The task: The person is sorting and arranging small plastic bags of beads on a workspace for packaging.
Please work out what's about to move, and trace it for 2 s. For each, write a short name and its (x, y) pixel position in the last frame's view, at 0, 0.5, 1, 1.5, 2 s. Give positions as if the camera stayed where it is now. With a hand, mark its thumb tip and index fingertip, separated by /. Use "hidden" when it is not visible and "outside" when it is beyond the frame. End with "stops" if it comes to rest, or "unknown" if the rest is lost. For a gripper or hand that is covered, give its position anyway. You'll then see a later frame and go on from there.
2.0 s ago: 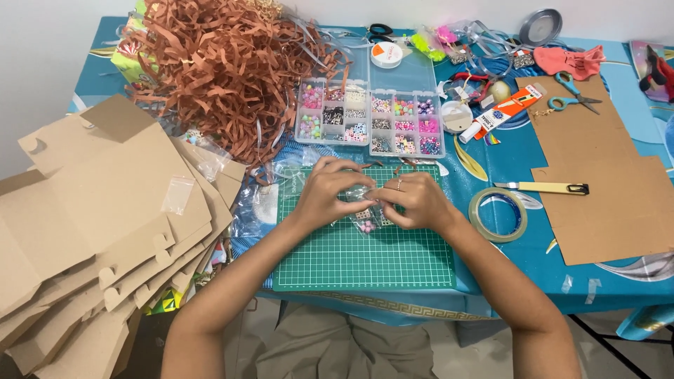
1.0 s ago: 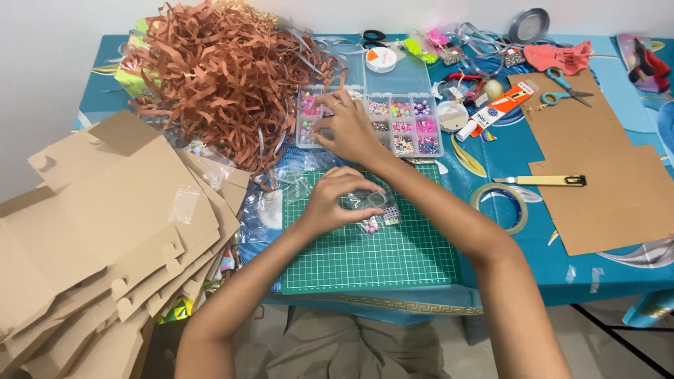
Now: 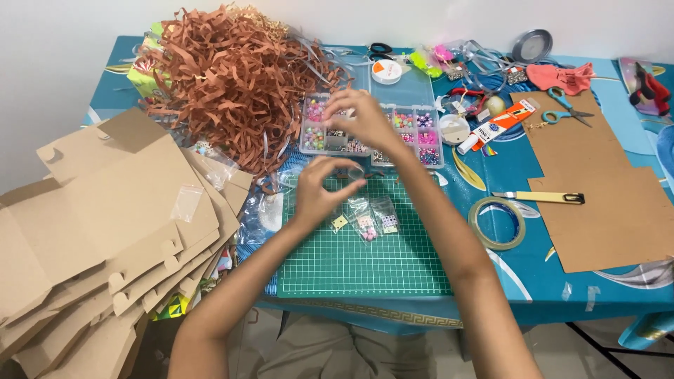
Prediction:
small clear zip bag for green beads: (354, 177) (350, 168) (361, 218) (362, 214) (363, 213)
left hand: (364, 181)/(357, 166) (355, 175)/(342, 154) (369, 241)/(377, 218) (370, 235)/(378, 214) (371, 229)/(378, 211)
right hand: (326, 125)/(324, 120) (348, 166)/(340, 153) (321, 142)/(321, 138) (319, 146)/(321, 146) (325, 147)/(322, 145)

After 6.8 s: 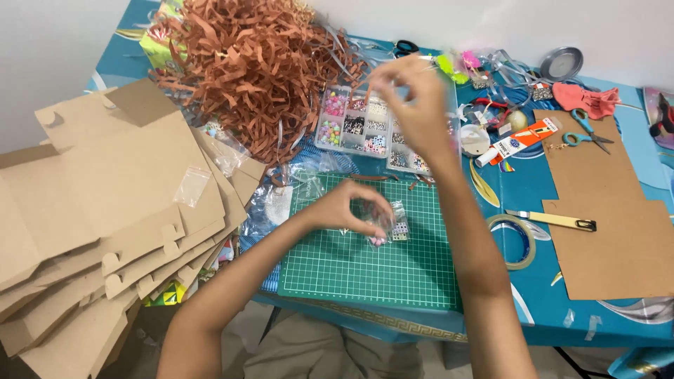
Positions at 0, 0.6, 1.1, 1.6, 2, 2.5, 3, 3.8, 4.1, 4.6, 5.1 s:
small clear zip bag for green beads: (376, 218) (382, 214) (369, 163) (391, 225) (363, 199) (365, 164) (364, 160) (375, 167) (377, 168) (373, 168) (367, 168)
left hand: (383, 234)/(392, 216) (386, 234)/(394, 211) (372, 170)/(365, 147) (389, 244)/(402, 223) (354, 197)/(381, 190) (374, 173)/(372, 156) (371, 169)/(366, 149) (370, 165)/(370, 166) (372, 168)/(370, 164) (378, 179)/(375, 168) (373, 178)/(371, 166)
right hand: (380, 84)/(374, 80) (335, 128)/(338, 128) (372, 156)/(366, 152) (338, 129)/(337, 124) (326, 141)/(327, 137) (343, 125)/(345, 123) (367, 145)/(364, 144) (370, 154)/(369, 155) (371, 154)/(374, 155) (378, 150)/(383, 150) (373, 158)/(377, 160)

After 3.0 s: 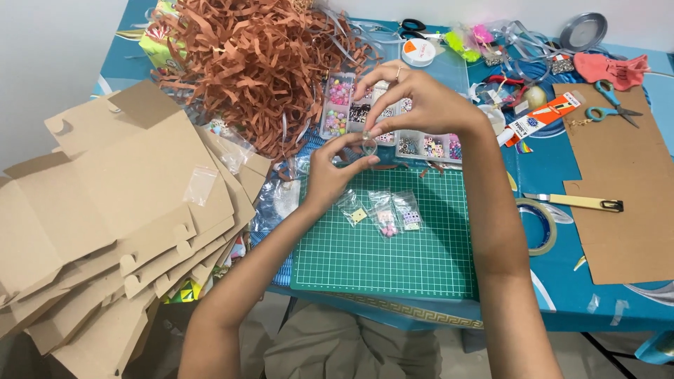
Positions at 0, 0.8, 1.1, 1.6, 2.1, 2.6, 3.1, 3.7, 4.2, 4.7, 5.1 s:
small clear zip bag for green beads: (369, 151) (380, 158) (381, 158) (377, 159) (371, 160) (376, 156) (381, 178) (394, 195) (390, 187) (387, 178) (387, 178)
small clear zip bag for purple beads: hidden hidden hidden hidden hidden hidden hidden hidden (321, 160) (322, 155) (362, 140)
left hand: (377, 160)/(371, 138) (375, 155)/(375, 155) (377, 158)/(376, 154) (384, 170)/(381, 158) (379, 169)/(377, 157) (382, 169)/(379, 154) (377, 162)/(380, 165) (325, 145)/(354, 170) (399, 241)/(378, 223) (352, 182)/(356, 199) (352, 138)/(338, 126)
right hand: (371, 135)/(368, 134) (374, 144)/(374, 145) (375, 144)/(379, 145) (382, 140)/(387, 139) (378, 149)/(381, 150) (383, 149)/(379, 141) (390, 164)/(361, 143) (396, 183)/(383, 176) (338, 165)/(324, 153) (332, 148)/(324, 149) (375, 144)/(373, 122)

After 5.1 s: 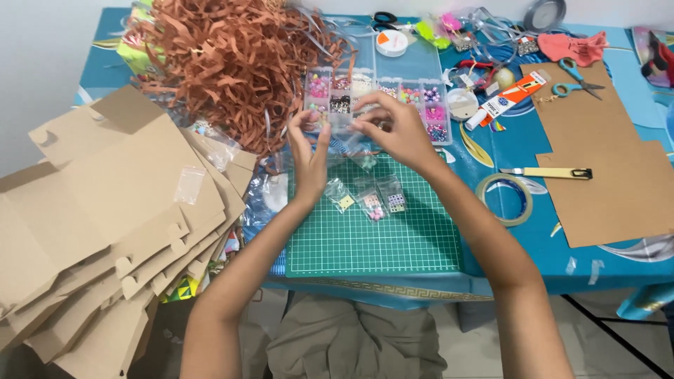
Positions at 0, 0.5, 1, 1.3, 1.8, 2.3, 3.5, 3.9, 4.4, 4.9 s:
small clear zip bag for purple beads: (340, 128) (363, 160) (357, 154) (358, 154) (363, 154) (365, 164) stops
left hand: (330, 127)/(317, 117) (357, 146)/(359, 157) (342, 137)/(351, 145) (347, 139)/(353, 147) (356, 142)/(353, 125) (374, 178)/(374, 150) (373, 182)/(372, 163) (374, 183)/(374, 166) (370, 177)/(369, 159) (373, 177)/(370, 168)
right hand: (352, 130)/(348, 109) (369, 162)/(372, 142) (370, 160)/(362, 160) (367, 161)/(361, 159) (371, 155)/(365, 162) (370, 158)/(374, 169) (376, 181)/(368, 176) (374, 181)/(380, 179) (377, 180)/(371, 172) (375, 176)/(379, 174)

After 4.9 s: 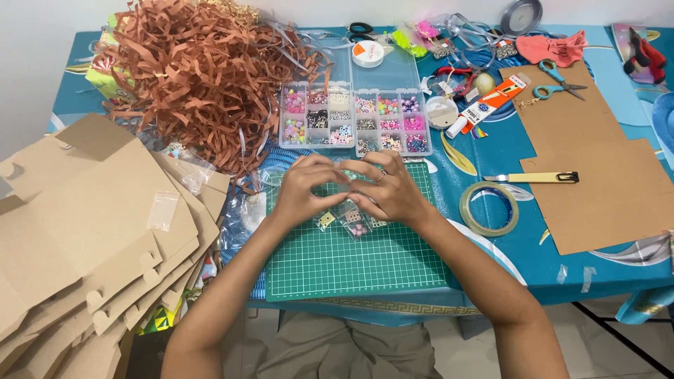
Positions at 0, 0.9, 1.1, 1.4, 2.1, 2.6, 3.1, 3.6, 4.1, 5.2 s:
small clear zip bag for purple beads: (343, 183) (341, 185) (340, 186) (341, 185) (344, 187) (336, 174) stops
left hand: (350, 193)/(345, 185) (349, 198)/(349, 179) (350, 200)/(349, 179) (351, 196)/(350, 179) (353, 196)/(352, 180) (347, 186)/(343, 161) stops
right hand: (350, 194)/(355, 190) (348, 193)/(355, 191) (349, 195)/(356, 194) (347, 192)/(354, 190) (418, 99)/(413, 96) (413, 98)/(411, 94) (346, 163)/(339, 158) (407, 91)/(410, 86) (416, 101)/(416, 102) (394, 94)/(392, 93)

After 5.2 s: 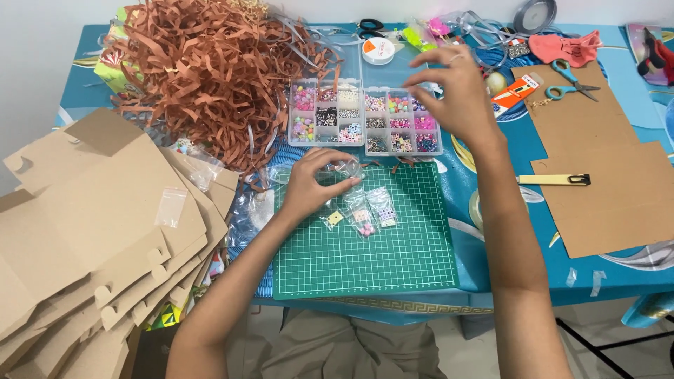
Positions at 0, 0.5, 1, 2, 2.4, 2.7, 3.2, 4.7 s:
right hand: (406, 92)/(404, 91) (419, 104)/(417, 106) (435, 92)/(430, 100) (402, 100)/(406, 103) (352, 161)/(349, 156) (416, 89)/(416, 86) (410, 97)/(413, 96) (347, 154)/(353, 153)

